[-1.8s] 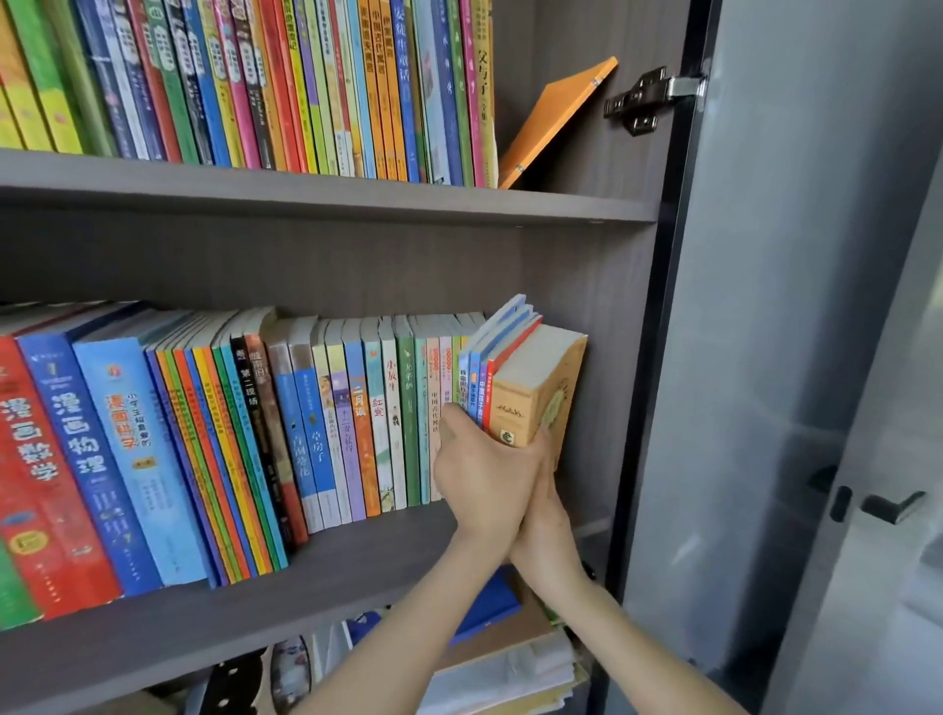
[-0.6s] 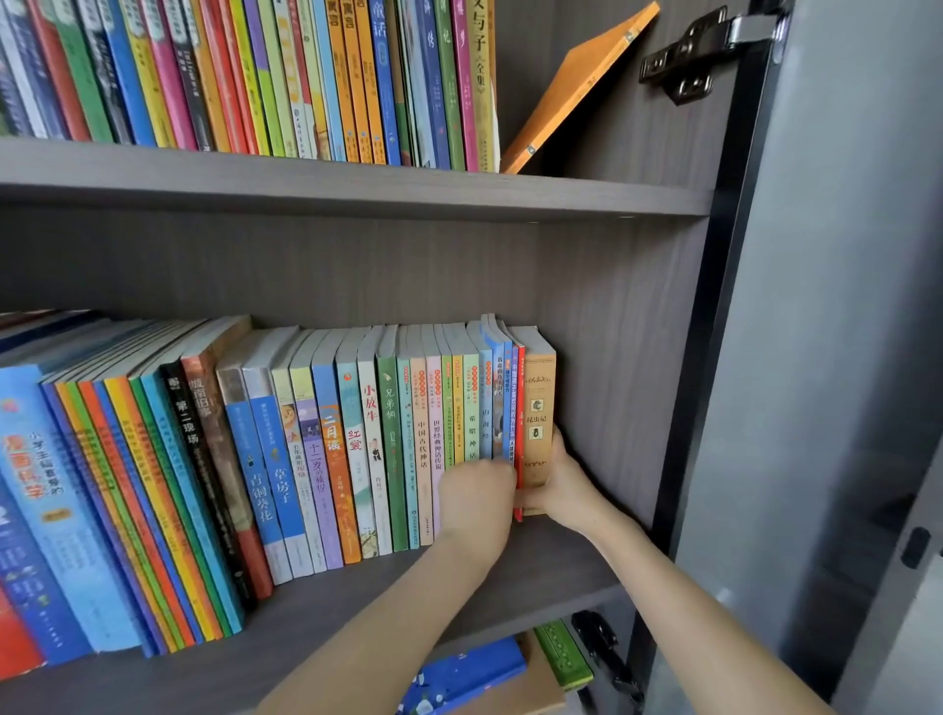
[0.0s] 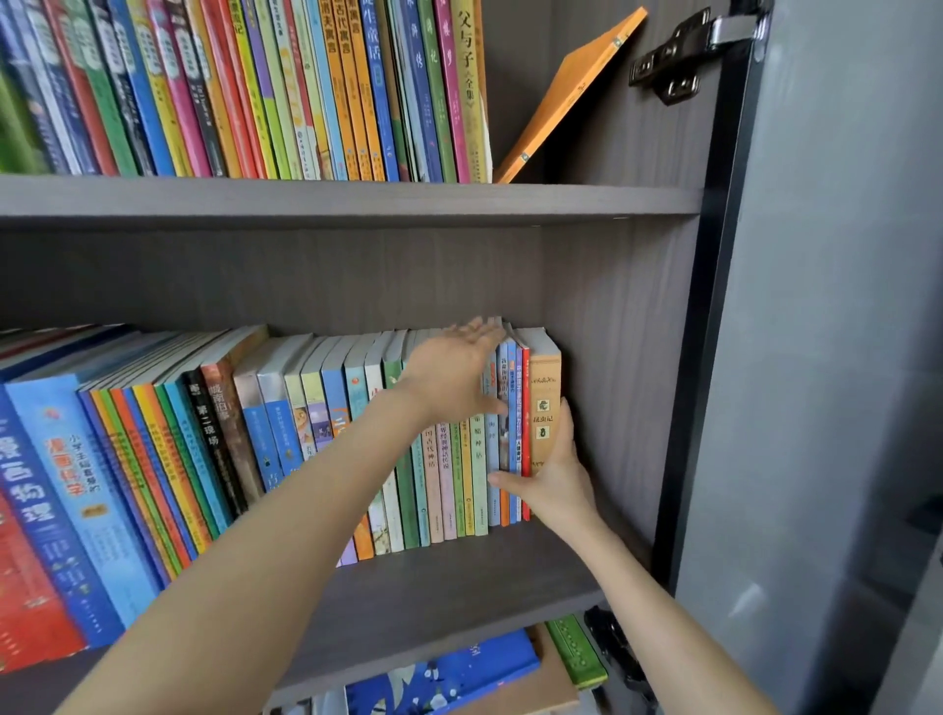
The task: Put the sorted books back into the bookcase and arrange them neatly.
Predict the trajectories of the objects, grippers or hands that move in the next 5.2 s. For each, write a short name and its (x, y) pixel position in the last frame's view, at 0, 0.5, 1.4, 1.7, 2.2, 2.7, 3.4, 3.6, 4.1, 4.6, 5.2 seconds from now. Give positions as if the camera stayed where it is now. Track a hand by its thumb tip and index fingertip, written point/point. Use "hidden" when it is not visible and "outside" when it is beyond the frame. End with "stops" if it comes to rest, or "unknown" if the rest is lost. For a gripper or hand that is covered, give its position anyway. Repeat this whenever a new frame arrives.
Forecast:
bunch of books (thick tan book with thin red and blue ones): (536, 420) (529, 418) (536, 439) (536, 439) (536, 439) (536, 439) (536, 439) (536, 439) (536, 439) (536, 439) (546, 435)
blue paperback with orange band: (502, 427) (499, 425) (504, 433) (509, 442) (525, 473) (376, 514) (321, 496) (302, 472) (243, 440) (260, 458) (249, 503)
left hand: (507, 399)/(502, 320) (498, 375)/(497, 320) (408, 399)/(415, 382) (416, 437)/(422, 421) (239, 510)/(247, 498) (235, 372)/(226, 368) (210, 377)/(302, 370) (208, 380)/(303, 367) (197, 307)/(232, 285) (282, 411)/(277, 330) (285, 427)/(254, 358)
right hand: (486, 476)/(545, 396) (488, 473)/(543, 387) (501, 360)/(515, 384) (495, 417)/(514, 397) (503, 494)/(521, 509) (396, 558)/(408, 539) (347, 551)/(351, 554) (326, 514)/(332, 514) (240, 466)/(267, 478) (271, 516)/(305, 499) (514, 455)/(545, 405)

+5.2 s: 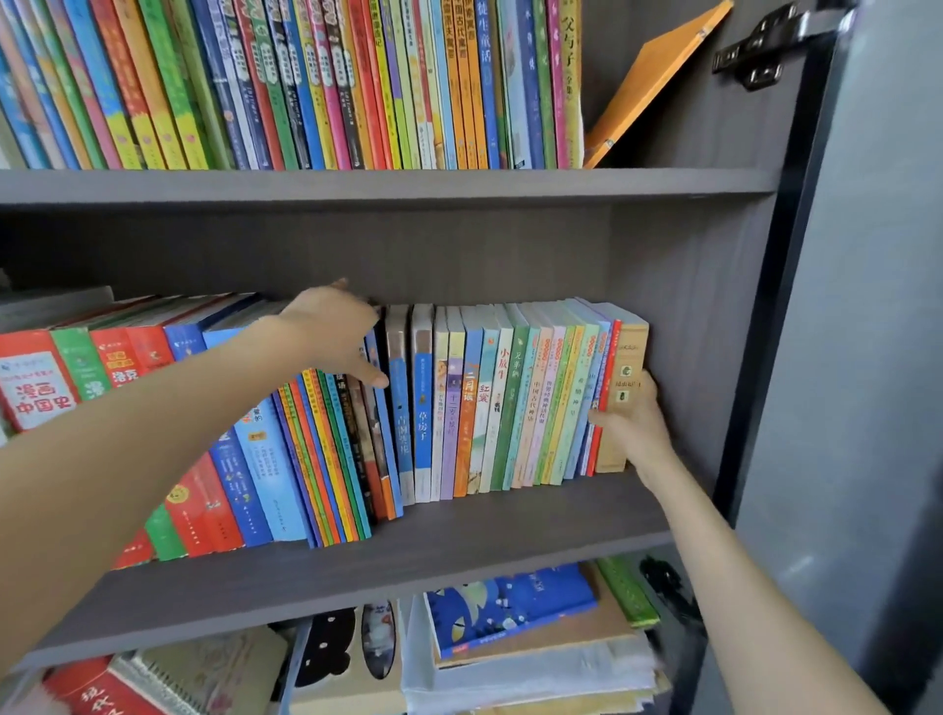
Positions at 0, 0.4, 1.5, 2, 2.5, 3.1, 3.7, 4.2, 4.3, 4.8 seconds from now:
bunch of books (thick tan book with thin red and blue ones): (616, 395) (584, 389) (595, 395) (602, 395) stops
left hand: (393, 379)/(363, 322) (379, 380)/(365, 307) (408, 406)/(363, 331) (401, 384)/(365, 313) (346, 415)/(311, 363) unknown
right hand: (582, 414)/(611, 372) (561, 412)/(581, 361) (563, 458)/(593, 394) (576, 408)/(608, 357) (503, 390)/(503, 385) unknown

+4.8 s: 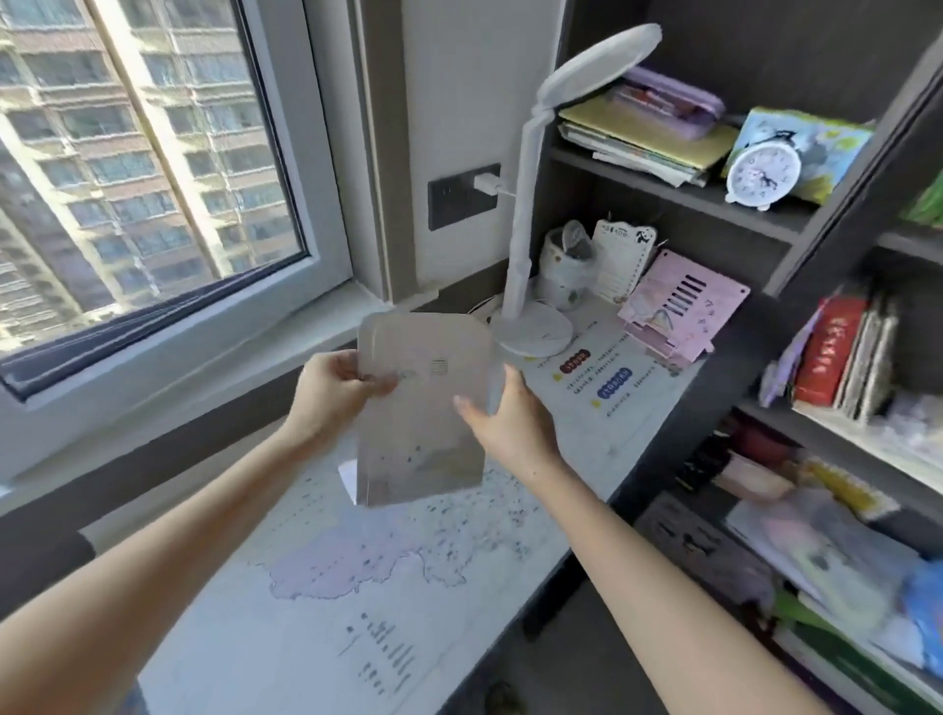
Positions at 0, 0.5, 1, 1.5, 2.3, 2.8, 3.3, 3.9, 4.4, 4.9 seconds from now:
white metal bookend: (424, 405) (903, 614) outside outside outside outside outside outside outside outside
white metal bookend: (365, 420) (859, 631) hidden outside outside outside outside outside hidden hidden
left hand: (399, 382)/(401, 361) (880, 551)/(866, 524) unknown
right hand: (456, 393)/(499, 363) outside outside outside outside outside outside outside outside outside

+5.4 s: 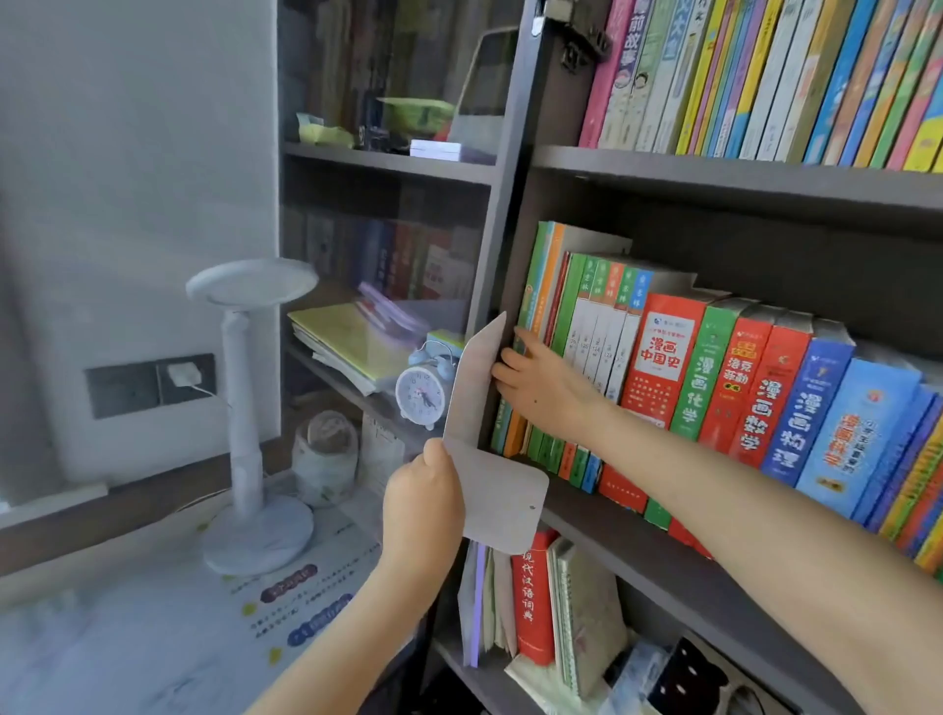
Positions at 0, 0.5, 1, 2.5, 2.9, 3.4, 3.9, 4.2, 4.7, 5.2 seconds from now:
white metal bookend: (479, 442) (480, 441) (484, 437) (486, 413) (483, 412) (479, 416) (474, 417) (476, 417) (478, 411) (476, 409)
bunch of tall thin green and orange books: (536, 317) (533, 321) (540, 316) (535, 341) stops
left hand: (460, 513)/(452, 481) (435, 500)/(443, 465) (434, 491)/(448, 454) (442, 425)/(448, 417) (439, 431)/(448, 417) (440, 426)/(449, 407) (439, 460)/(451, 430) (445, 454)/(451, 425) (447, 478)/(459, 435) (441, 454)/(452, 429)
right hand: (530, 392)/(501, 373) (537, 428)/(502, 411) (529, 431)/(501, 418) (570, 470)/(551, 462) (551, 466)/(524, 446) (546, 459)/(523, 441) (549, 438)/(537, 439) (549, 466)/(527, 426) (572, 480)/(526, 423) (553, 465)/(535, 432)

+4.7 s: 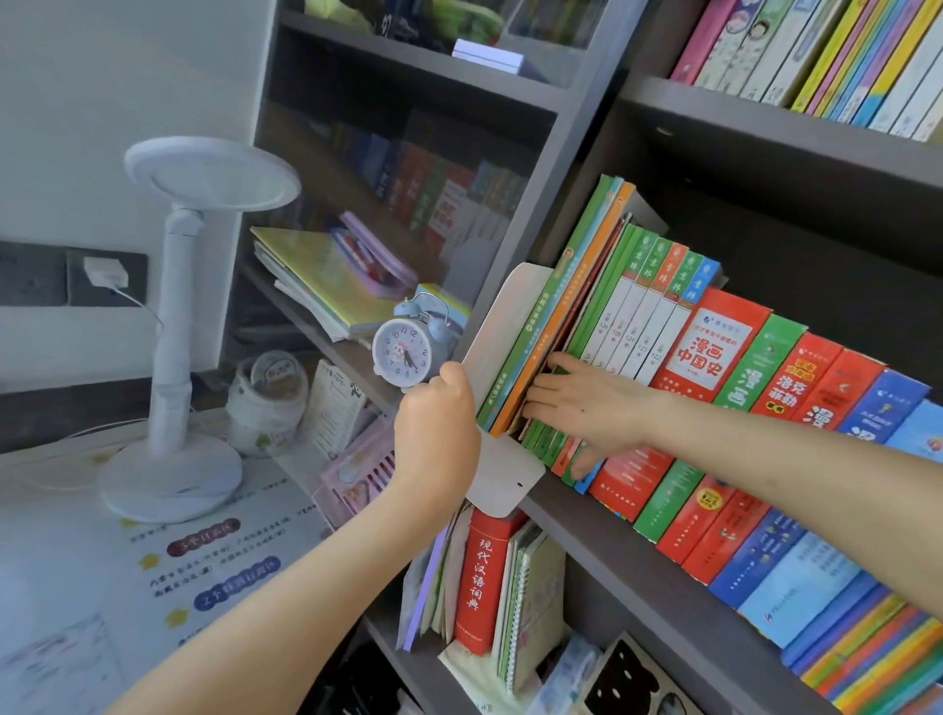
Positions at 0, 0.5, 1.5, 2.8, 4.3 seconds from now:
left hand: (431, 454)/(460, 408) (430, 425)/(450, 399) (442, 433)/(458, 409) (442, 393)/(456, 382) (454, 391)/(468, 384)
right hand: (564, 476)/(520, 405) (541, 455)/(528, 417) (541, 409)/(522, 395) (614, 280)/(568, 237) (586, 304)/(584, 255)

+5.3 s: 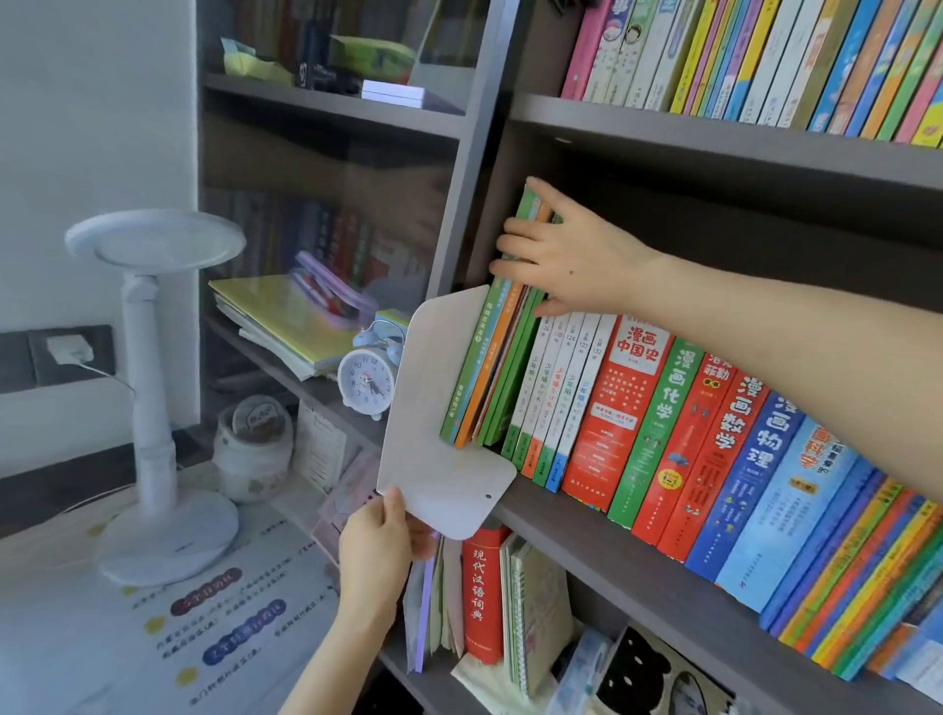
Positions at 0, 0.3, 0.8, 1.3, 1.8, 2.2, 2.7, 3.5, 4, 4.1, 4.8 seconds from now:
white metal bookend: (430, 413) (430, 410) (430, 408) (430, 405) (430, 408) (430, 409) (425, 418) (427, 419) (449, 408) (449, 406) (454, 384)
left hand: (388, 485)/(419, 516) (388, 477)/(418, 499) (394, 475)/(419, 500) (396, 470)/(420, 496) (396, 470)/(419, 497) (397, 471)/(420, 505) (397, 469)/(418, 502) (404, 470)/(424, 498) (441, 455)/(459, 491) (440, 444)/(453, 477) (422, 427)/(439, 377)
right hand: (538, 301)/(499, 259) (550, 387)/(555, 401) (558, 269)/(572, 234) (553, 237)/(560, 233) (548, 318)/(551, 324) (557, 389)/(559, 402) (561, 473)/(554, 424) (516, 464)/(519, 458) (536, 440)/(527, 444) (532, 410)/(527, 409) (475, 485)/(505, 507)

